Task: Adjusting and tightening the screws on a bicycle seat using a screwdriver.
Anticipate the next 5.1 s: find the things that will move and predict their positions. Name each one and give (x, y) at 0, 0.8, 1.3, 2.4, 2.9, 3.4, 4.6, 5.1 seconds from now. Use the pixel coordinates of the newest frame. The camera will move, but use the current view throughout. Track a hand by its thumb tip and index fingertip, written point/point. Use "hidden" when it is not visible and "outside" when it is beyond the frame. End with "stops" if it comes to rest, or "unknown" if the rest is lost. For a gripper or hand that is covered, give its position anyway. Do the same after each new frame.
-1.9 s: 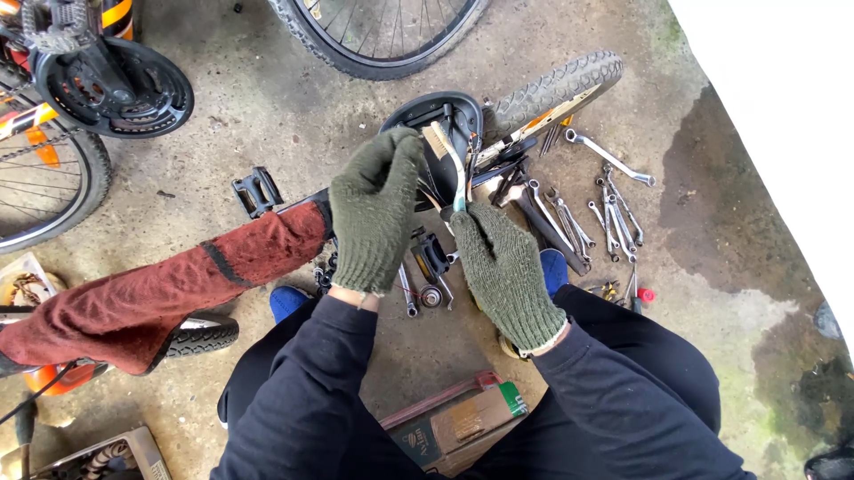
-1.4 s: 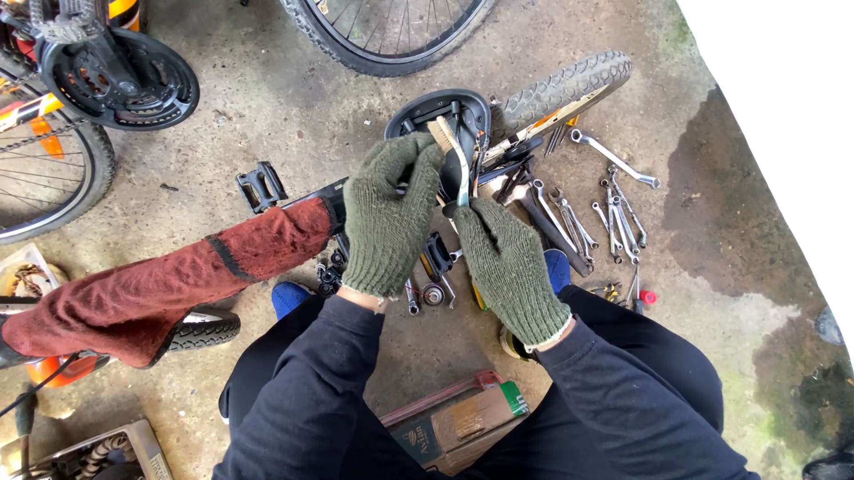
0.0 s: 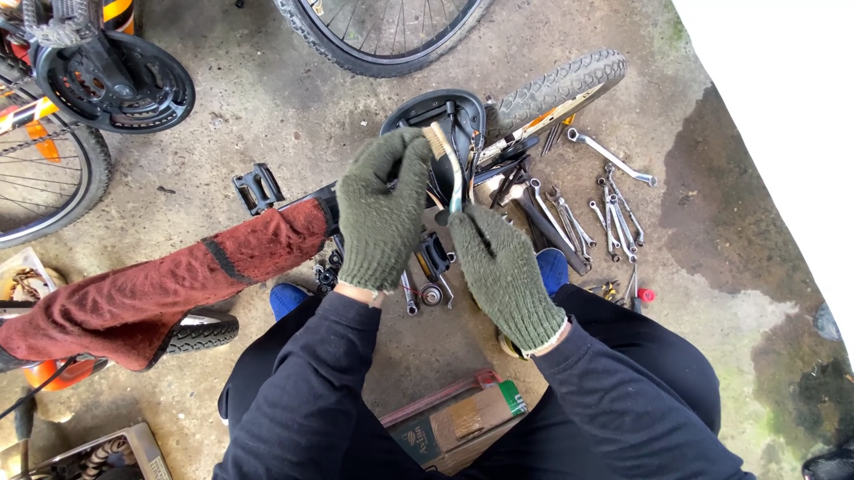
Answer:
white and teal toothbrush: (454, 164) (456, 161) (442, 169) (487, 130) (481, 141) (484, 146) (442, 171) (442, 171)
left hand: (425, 144)/(425, 137) (433, 152)/(435, 143) (411, 142)/(416, 136) (452, 170)/(456, 167) (467, 180)/(465, 162) (479, 195)/(473, 162) (410, 152)/(394, 125) (417, 157)/(403, 132)
right hand: (456, 234)/(455, 220) (459, 238)/(459, 215) (452, 241)/(447, 226) (451, 181)/(484, 160) (465, 174)/(480, 163) (464, 178)/(477, 168) (439, 245)/(447, 205) (437, 240)/(449, 213)

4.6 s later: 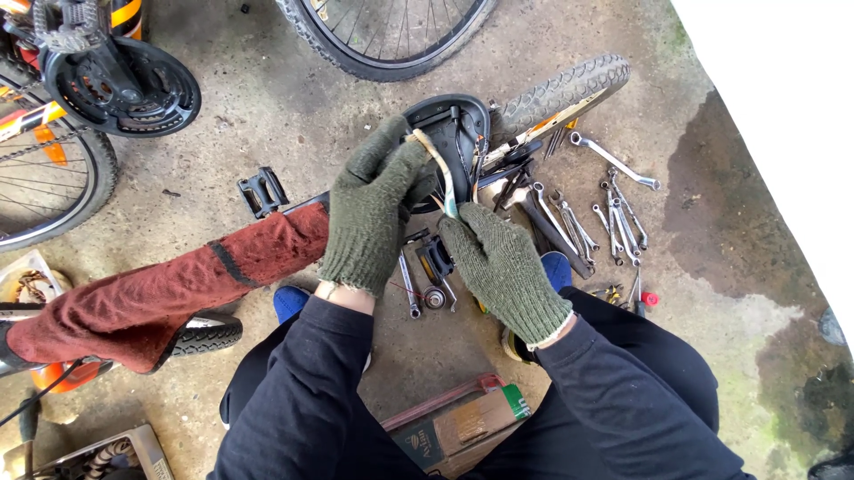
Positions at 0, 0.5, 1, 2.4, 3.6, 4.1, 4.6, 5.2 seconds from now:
white and teal toothbrush: (443, 171) (443, 171) (441, 173) (438, 172) (446, 167) (419, 175) (399, 167) (392, 169)
left hand: (410, 152)/(395, 125) (418, 157)/(404, 131) (408, 145)/(388, 119) (411, 153)/(392, 126) (414, 153)/(403, 129) (376, 149)/(368, 125) (360, 154)/(351, 134) (343, 155)/(330, 133)
right hand: (440, 245)/(448, 205) (438, 240)/(449, 213) (448, 240)/(447, 217) (427, 241)/(435, 225) (455, 229)/(454, 209) (422, 236)/(428, 220) (406, 230)/(407, 221) (394, 234)/(396, 231)

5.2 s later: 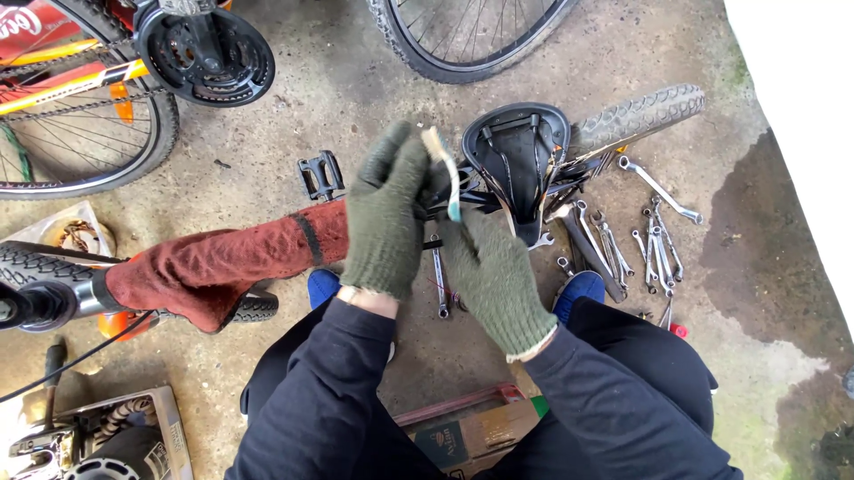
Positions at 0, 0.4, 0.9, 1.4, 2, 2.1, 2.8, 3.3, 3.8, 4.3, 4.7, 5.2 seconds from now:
white and teal toothbrush: (451, 172) (455, 168) (451, 190) (419, 248) (425, 285) (425, 279) hidden hidden (441, 279) stops
black bicycle seat: (518, 160) (518, 160) (518, 160) (518, 160) (518, 160) (518, 160) (518, 160) (518, 160) (518, 160) (532, 147) (571, 96) (465, 162)
left hand: (411, 152)/(395, 129) (422, 155)/(409, 132) (413, 154)/(400, 133) (374, 131)/(358, 103) (397, 143)/(397, 118) (404, 148)/(401, 121) (463, 177)/(475, 156) (489, 181)/(496, 162) (452, 123)/(434, 117) (483, 142)/(480, 124) (533, 140)/(522, 106) (450, 194)/(460, 174)
right hand: (448, 235)/(449, 233) (455, 237)/(453, 213) (433, 254)/(440, 234) (421, 292)/(434, 307) (421, 315)/(425, 313) (424, 314)/(421, 307) (485, 218)/(481, 173) (520, 193)/(516, 184) (536, 185)/(539, 192) (522, 187)/(531, 177) (555, 176)/(552, 163) (531, 222)/(520, 217)

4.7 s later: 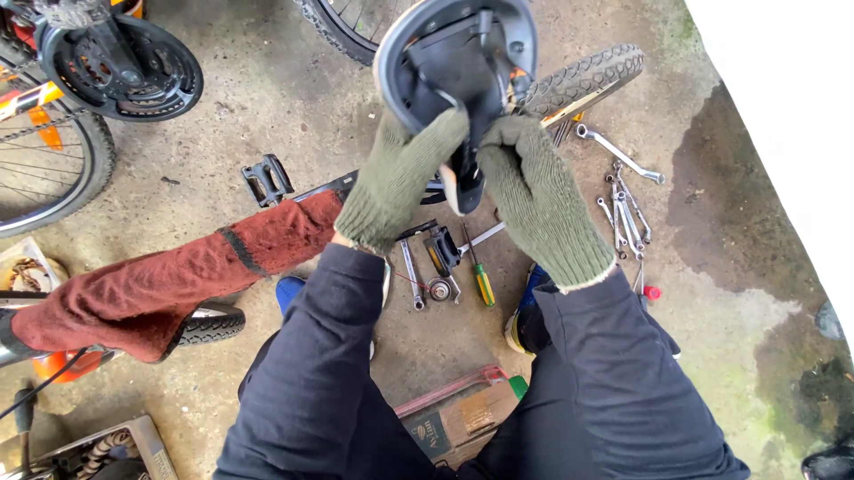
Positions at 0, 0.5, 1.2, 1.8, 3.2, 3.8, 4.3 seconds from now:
black bicycle seat: (456, 83) (377, 162) (439, 205) (435, 208) (429, 220) stops
left hand: (457, 128)/(449, 92) (390, 192)/(400, 169) (450, 274)/(447, 190) (451, 271)/(452, 191) (446, 272)/(453, 197) (449, 270)/(455, 192) (448, 268)/(458, 201)
right hand: (491, 161)/(484, 148) (469, 212)/(458, 208) (447, 193)/(445, 168) (448, 197)/(457, 166) (458, 213)/(447, 187) (455, 209)/(450, 171) (455, 208)/(451, 171)

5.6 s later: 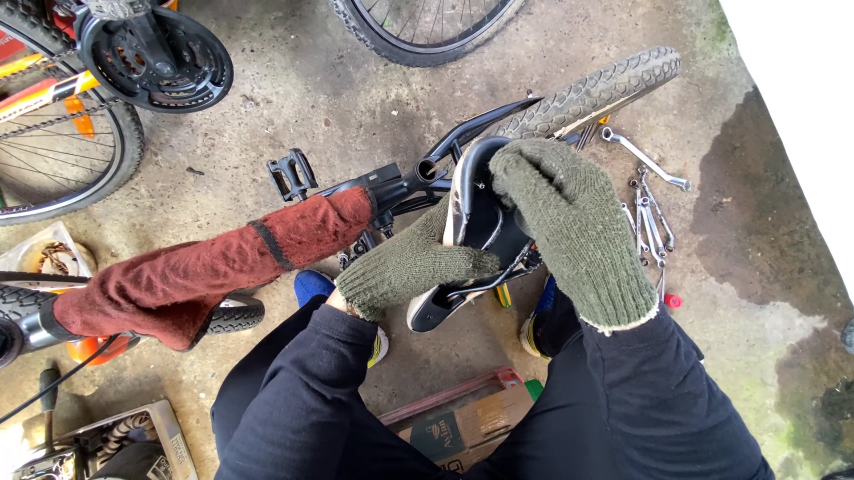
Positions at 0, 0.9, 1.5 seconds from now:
black bicycle seat: (478, 224) (459, 184) (420, 183)
green and yellow screwdriver: (503, 295) (503, 295) (486, 259)
left hand: (483, 271)/(484, 196) (466, 216)/(458, 183) (423, 211)/(418, 180)
right hand: (510, 170)/(495, 159) (528, 239)/(536, 249) (484, 280)/(494, 272)

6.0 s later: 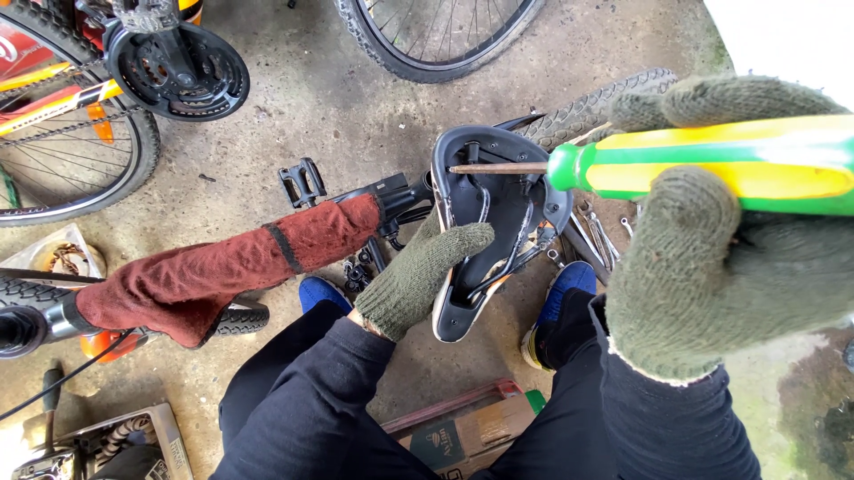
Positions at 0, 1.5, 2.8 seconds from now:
green and yellow screwdriver: (667, 165) (664, 127) (664, 154)
left hand: (477, 240)/(488, 211) (452, 218)/(475, 202) (480, 257)/(491, 212)
right hand: (846, 140)/outside (622, 134)/(758, 67) (643, 168)/(761, 105)

